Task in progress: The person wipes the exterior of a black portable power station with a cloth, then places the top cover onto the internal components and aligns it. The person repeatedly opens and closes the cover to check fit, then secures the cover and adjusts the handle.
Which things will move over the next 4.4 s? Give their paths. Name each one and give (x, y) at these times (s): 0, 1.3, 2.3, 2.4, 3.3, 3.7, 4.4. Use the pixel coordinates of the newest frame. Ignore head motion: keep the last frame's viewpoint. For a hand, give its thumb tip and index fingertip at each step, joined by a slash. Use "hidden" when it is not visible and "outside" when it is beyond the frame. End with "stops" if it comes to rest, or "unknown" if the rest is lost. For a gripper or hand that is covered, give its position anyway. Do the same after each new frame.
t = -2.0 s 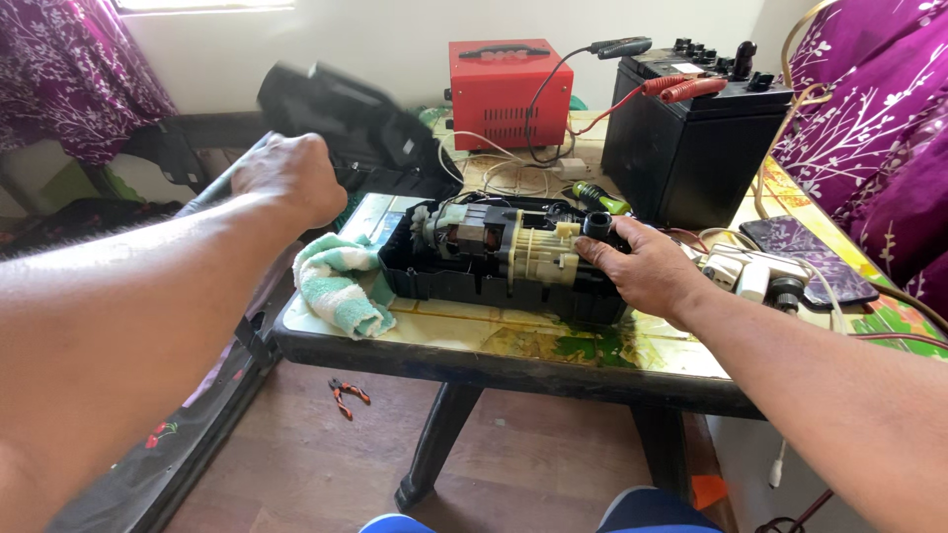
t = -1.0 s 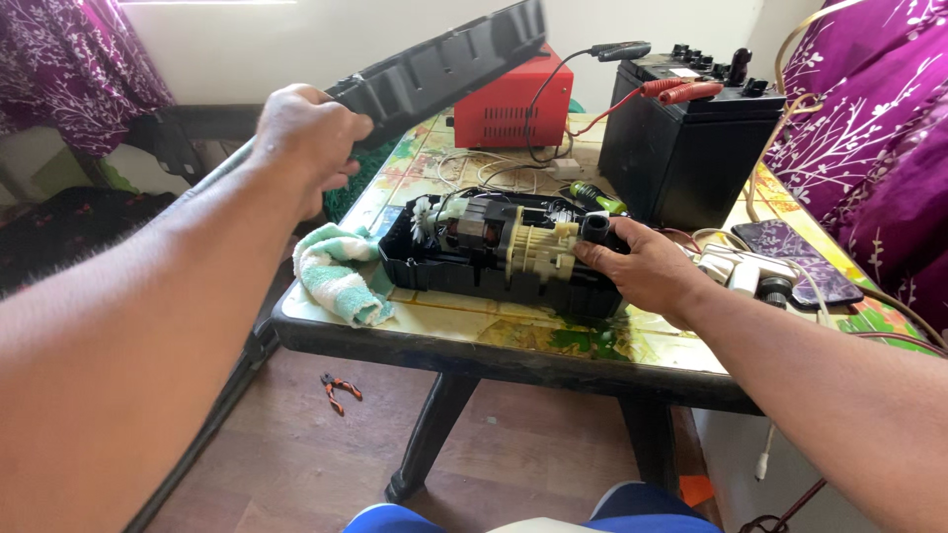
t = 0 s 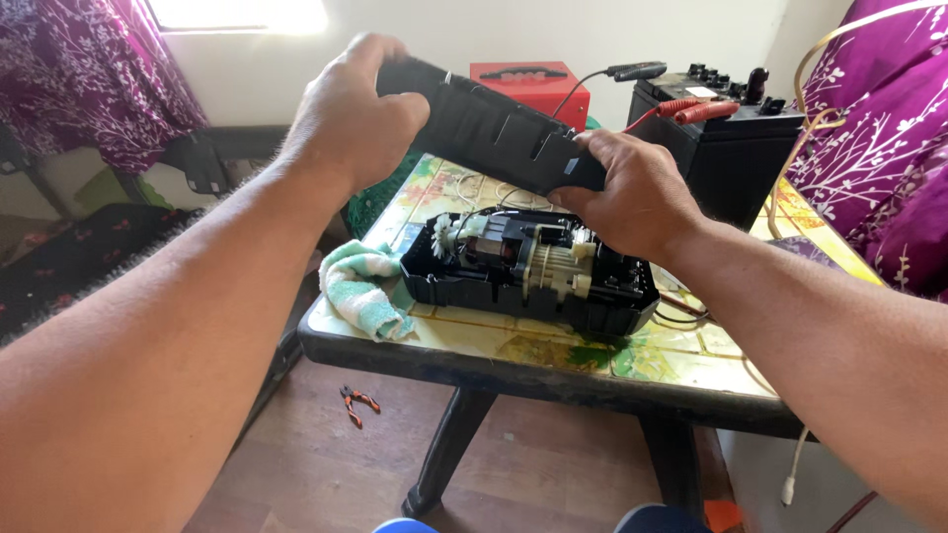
black top cover with yellow stripes: (489, 133) (569, 96) (520, 187) (519, 190) (527, 225) stops
left hand: (410, 106)/(392, 47) (442, 127)/(455, 135) (403, 163)/(417, 175) (406, 160)/(417, 175) (437, 192)/(436, 203) (455, 200)/(452, 206) (440, 207)/(437, 200)
right hand: (554, 201)/(574, 149) (554, 128)/(529, 146) (681, 185)/(656, 213) (683, 189)/(662, 221) (665, 238)/(650, 259) (654, 220)/(626, 251) (644, 217)/(618, 240)

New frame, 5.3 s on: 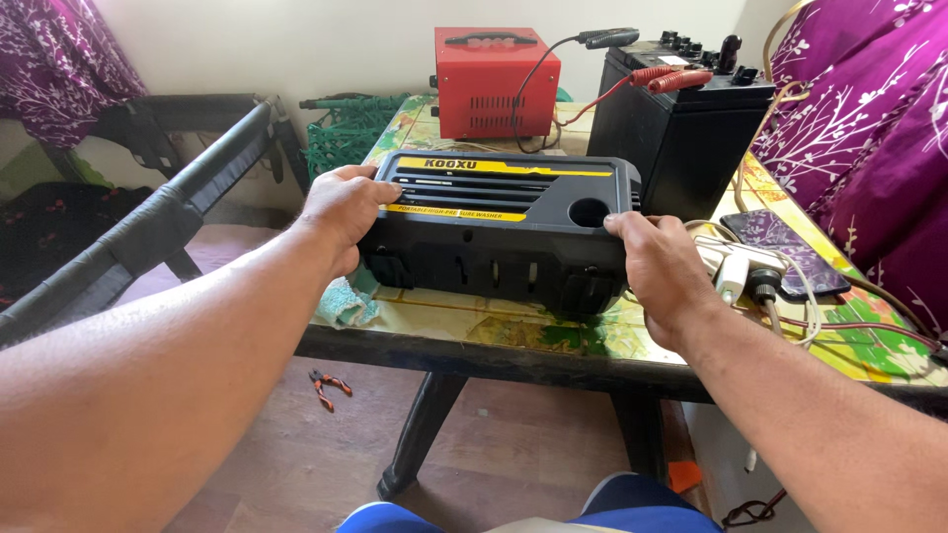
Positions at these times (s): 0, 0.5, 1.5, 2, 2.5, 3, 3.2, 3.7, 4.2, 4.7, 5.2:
black bottom housing with motor: (493, 289) (489, 287) (501, 285) (495, 288) (502, 279) (492, 282) (489, 281) (487, 279) (492, 273) (494, 273) (514, 282)
left hand: (400, 186)/(394, 165) (402, 183)/(400, 170) (402, 176)/(398, 167) (397, 175)/(392, 180) (400, 166)/(392, 175) (403, 163)/(390, 178) (402, 164)/(388, 178) (401, 169)/(384, 181) (402, 168)/(382, 181) (401, 167)/(385, 179) (427, 165)/(405, 163)
right hand: (612, 220)/(626, 230) (610, 211)/(616, 225) (577, 274)/(618, 198) (573, 299)/(616, 187) (580, 271)/(608, 191) (609, 237)/(629, 195) (631, 201)/(624, 196) (624, 171)/(583, 192) (628, 172)/(589, 195) (637, 175)/(594, 193) (625, 222)/(616, 220)

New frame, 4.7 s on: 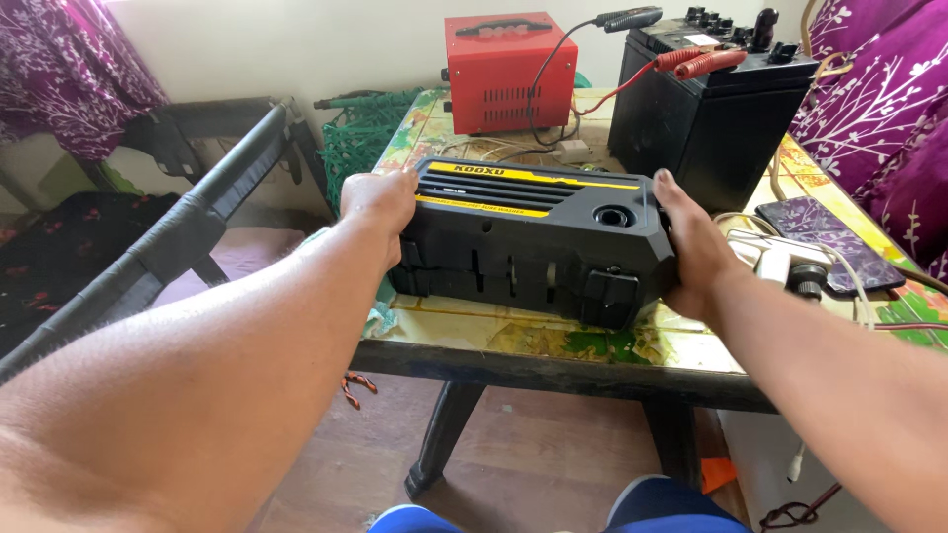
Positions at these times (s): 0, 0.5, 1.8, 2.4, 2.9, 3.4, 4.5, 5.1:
black bottom housing with motor: (512, 293) (518, 293) (569, 305) (573, 308) (515, 290) stops
left hand: (415, 173)/(399, 185) (441, 170)/(419, 169) (605, 290)/(566, 190) (605, 297)/(575, 194) (500, 209)/(456, 162) (394, 175)/(392, 182) (418, 188)/(421, 214) (424, 186)/(423, 208)
right hand: (662, 172)/(617, 191) (651, 225)/(640, 219) (655, 225)/(624, 234) (655, 227)/(624, 236) (617, 209)/(636, 212) (624, 212)/(636, 216) (621, 217)/(647, 222) (624, 215)/(631, 217)

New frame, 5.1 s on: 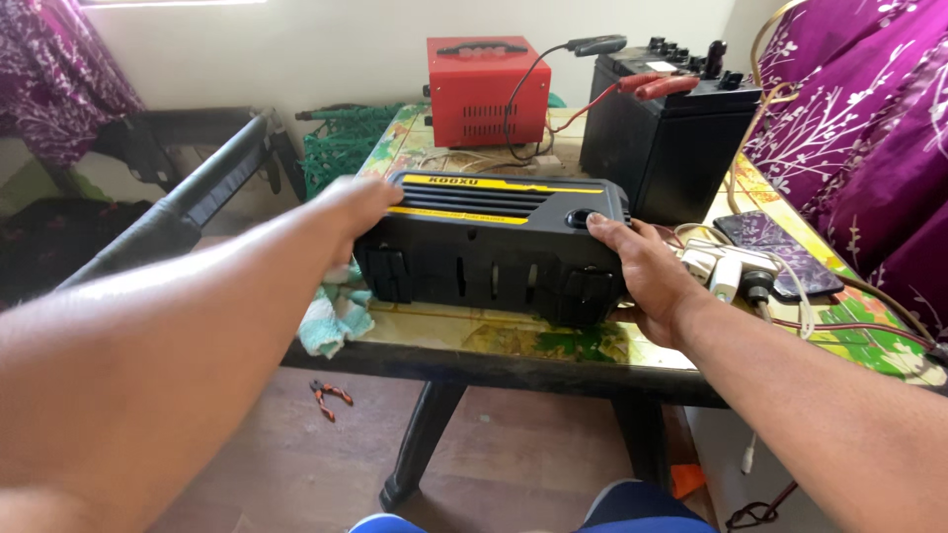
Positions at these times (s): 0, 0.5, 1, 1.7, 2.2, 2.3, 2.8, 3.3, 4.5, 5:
black top cover with yellow stripes: (493, 216) (500, 219) (500, 219) (495, 213) (502, 221) (501, 221) (496, 220) (492, 208) stops
left hand: (405, 192)/(403, 213) (390, 186)/(406, 194) (385, 191)/(390, 194) (413, 165)/(406, 157) (502, 200)/(463, 164) (502, 199)/(461, 169) (490, 217)/(383, 182) (497, 213)/(383, 177) (498, 202)/(413, 212) (492, 208)/(434, 227)
right hand: (594, 221)/(602, 224) (602, 216)/(600, 226) (608, 216)/(588, 238) (601, 216)/(590, 228) (610, 215)/(589, 234) (618, 209)/(590, 235) (617, 213)/(593, 233) (604, 216)/(594, 228) (586, 223)/(566, 223) (591, 203)/(567, 213)

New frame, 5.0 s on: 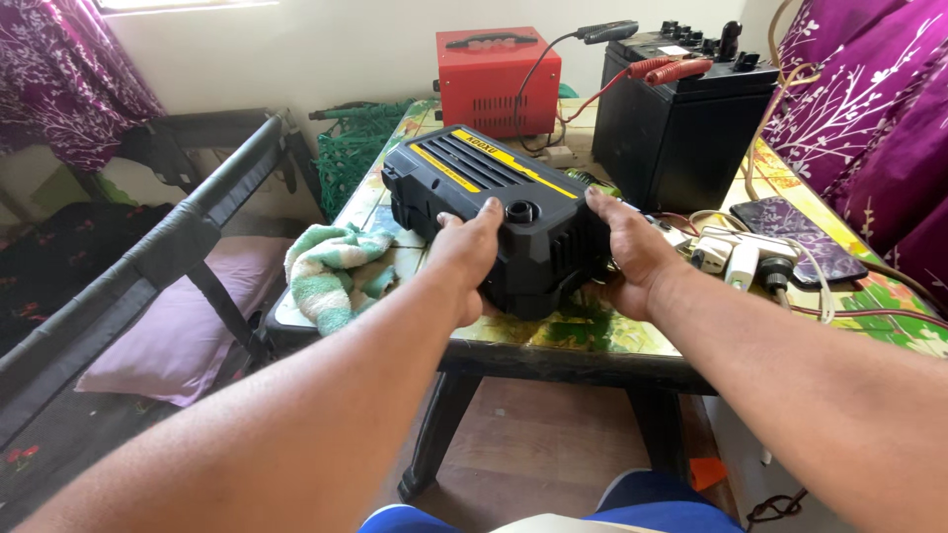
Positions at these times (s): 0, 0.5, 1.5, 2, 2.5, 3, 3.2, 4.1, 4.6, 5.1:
left hand: (493, 196)/(437, 217) (466, 188)/(461, 203) (469, 196)/(433, 207) (474, 206)/(453, 215) (472, 200)/(453, 206) (472, 190)/(461, 198) (474, 194)/(458, 203) (476, 199)/(463, 203) (477, 207)/(448, 218) (488, 246)/(458, 229)
right hand: (591, 188)/(569, 199) (568, 191)/(552, 205) (503, 299)/(575, 221) (505, 300)/(597, 214) (509, 289)/(575, 213) (617, 201)/(561, 222) (609, 198)/(560, 231) (580, 254)/(563, 233) (571, 270)/(561, 252) (566, 283)/(560, 248)

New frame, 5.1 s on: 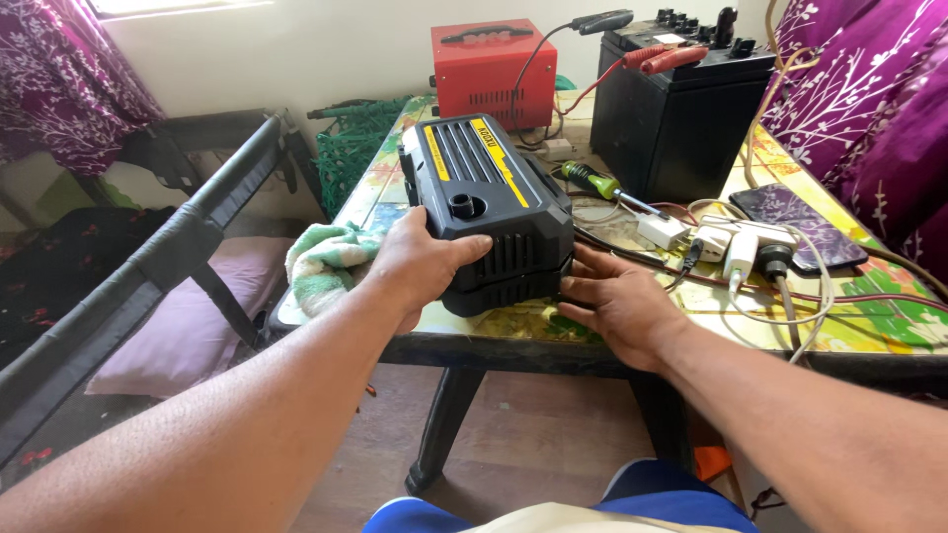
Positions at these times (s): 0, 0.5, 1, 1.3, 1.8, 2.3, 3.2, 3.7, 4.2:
left hand: (486, 243)/(457, 227) (488, 246)/(458, 235) (490, 240)/(459, 242) (490, 240)/(454, 239) (497, 242)/(449, 238) (482, 238)/(445, 232) (473, 243)/(444, 225) (503, 254)/(438, 202) (503, 241)/(428, 183)
right hand: (566, 278)/(560, 244) (560, 269)/(560, 243) (494, 303)/(551, 231) (487, 300)/(552, 234) (487, 296)/(547, 241) (486, 296)/(555, 237) (546, 274)/(539, 251) (545, 272)/(548, 248) (544, 276)/(541, 246)

